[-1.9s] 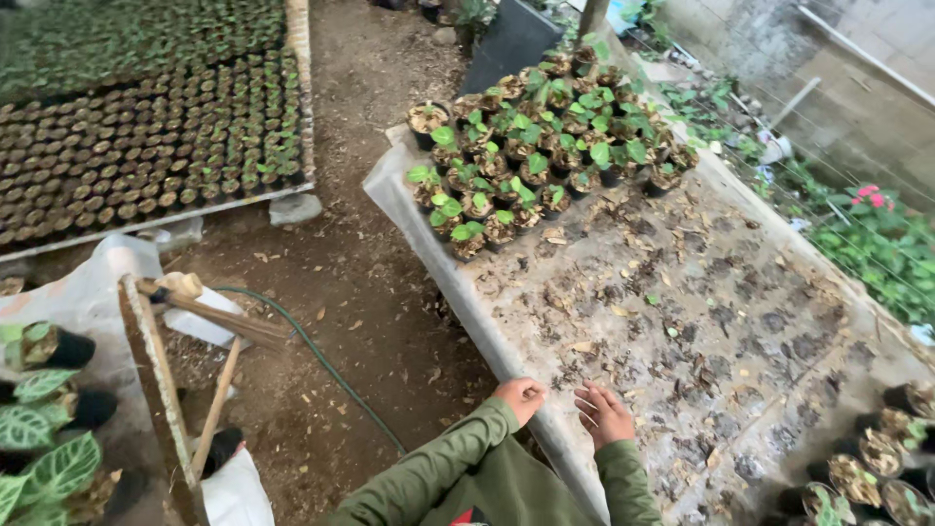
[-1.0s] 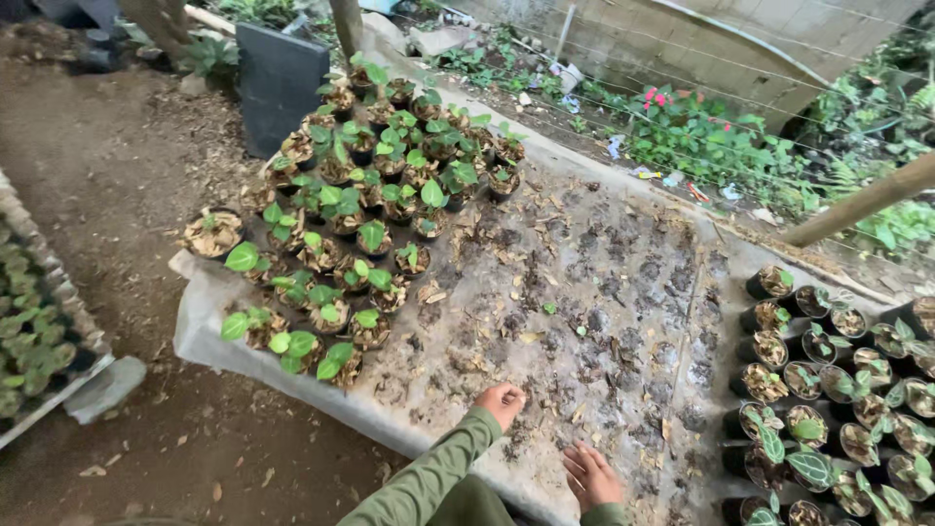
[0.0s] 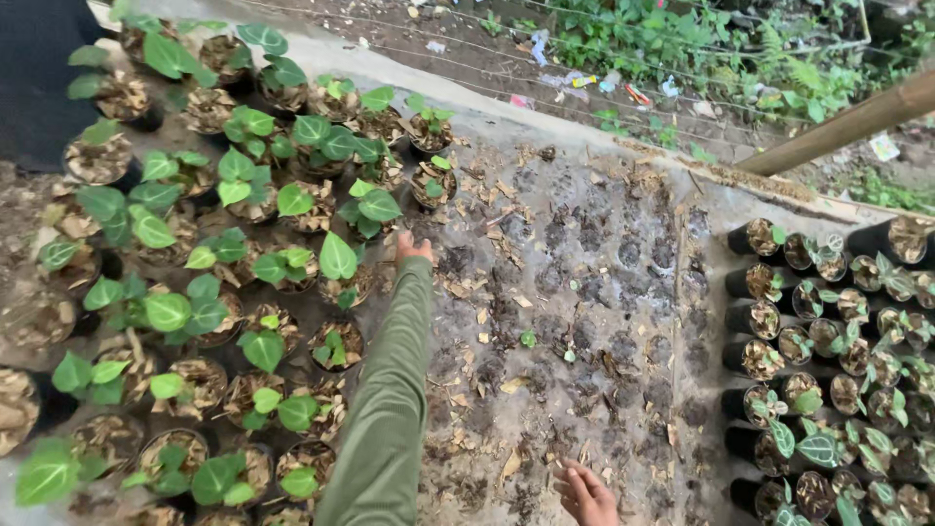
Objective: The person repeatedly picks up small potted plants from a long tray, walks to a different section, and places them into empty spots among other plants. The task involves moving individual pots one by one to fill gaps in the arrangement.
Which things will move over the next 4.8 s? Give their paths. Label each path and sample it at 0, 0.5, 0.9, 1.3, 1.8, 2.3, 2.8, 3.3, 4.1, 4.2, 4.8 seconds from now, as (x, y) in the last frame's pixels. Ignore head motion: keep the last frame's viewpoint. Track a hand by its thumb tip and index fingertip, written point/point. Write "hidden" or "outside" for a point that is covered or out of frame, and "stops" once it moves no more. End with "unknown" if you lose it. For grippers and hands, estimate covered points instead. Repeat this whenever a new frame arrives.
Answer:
small black pot with two-leaf seedling: (432, 184) (425, 183) (438, 213) (488, 306) outside outside outside outside outside outside outside
left hand: (427, 231)/(406, 221) (421, 200)/(399, 195) (428, 234)/(407, 226) (466, 320)/(455, 300) outside/(558, 492) outside outside outside outside outside outside
right hand: (568, 463)/(561, 452) (570, 495)/(566, 486) (566, 488)/(560, 481) (571, 494)/(563, 482) outside outside outside outside outside outside outside

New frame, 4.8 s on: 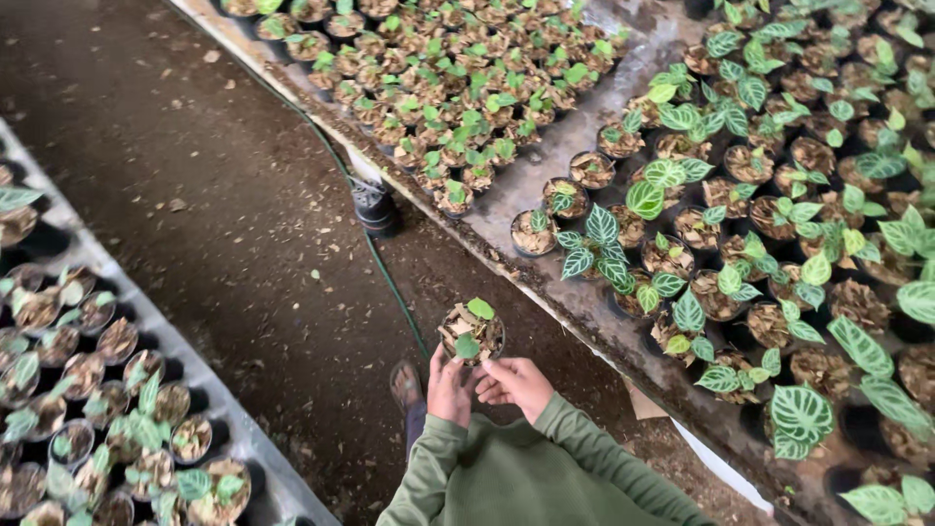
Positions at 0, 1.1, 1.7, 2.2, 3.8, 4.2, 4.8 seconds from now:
small black pot with two-leaf seedling: (470, 333) (566, 134) (605, 84) (633, 83) (639, 25) stops
left hand: (456, 363)/(447, 340) (471, 219)/(478, 220) (479, 197)/(482, 199) (499, 225)/(495, 229) unknown
right hand: (491, 363)/(479, 376) (571, 193)/(558, 202) (603, 137)/(590, 144) (629, 133)/(618, 137) (603, 100)/(598, 104) (587, 118)/(580, 122) (531, 177)/(523, 179)

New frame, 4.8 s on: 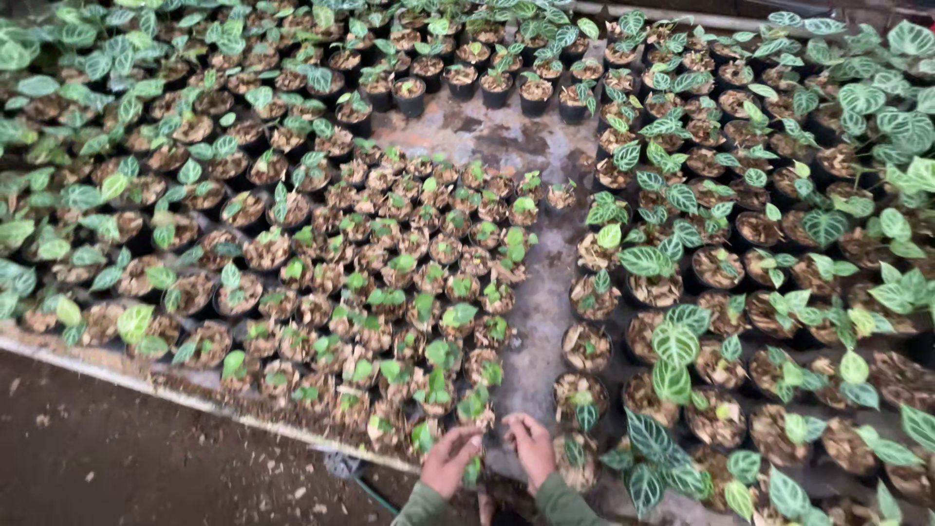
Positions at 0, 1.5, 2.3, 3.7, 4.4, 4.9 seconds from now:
left hand: (476, 444)/(479, 433) outside outside outside outside outside
right hand: (514, 420)/(504, 422) outside outside outside outside outside

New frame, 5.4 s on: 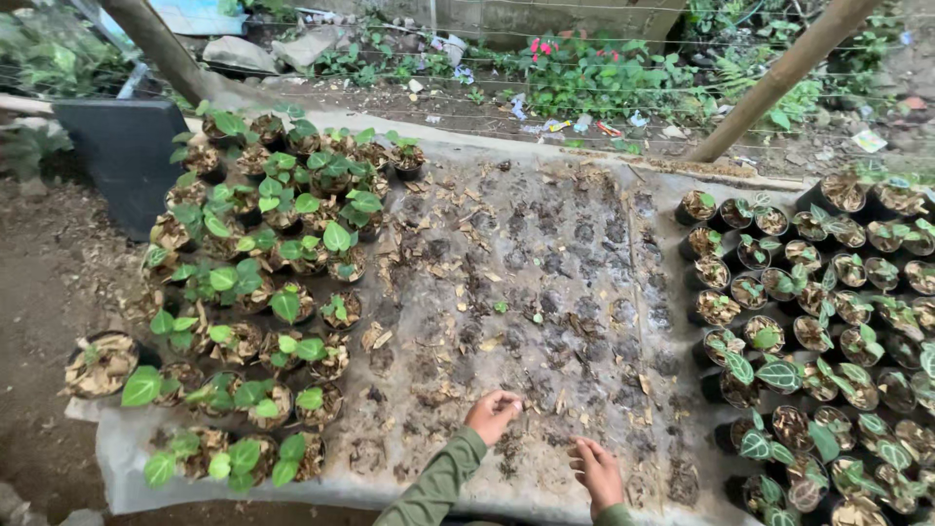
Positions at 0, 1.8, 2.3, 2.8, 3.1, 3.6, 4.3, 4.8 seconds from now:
small black pot with leafy green seedling: (408, 161) (412, 146) (445, 180) (483, 278) (528, 338) (638, 482) outside outside
left hand: (519, 402)/(520, 395) (408, 165)/(399, 167) (440, 210)/(430, 205) (469, 311)/(468, 300) (506, 358)/(507, 340) (586, 461)/(593, 435) outside outside

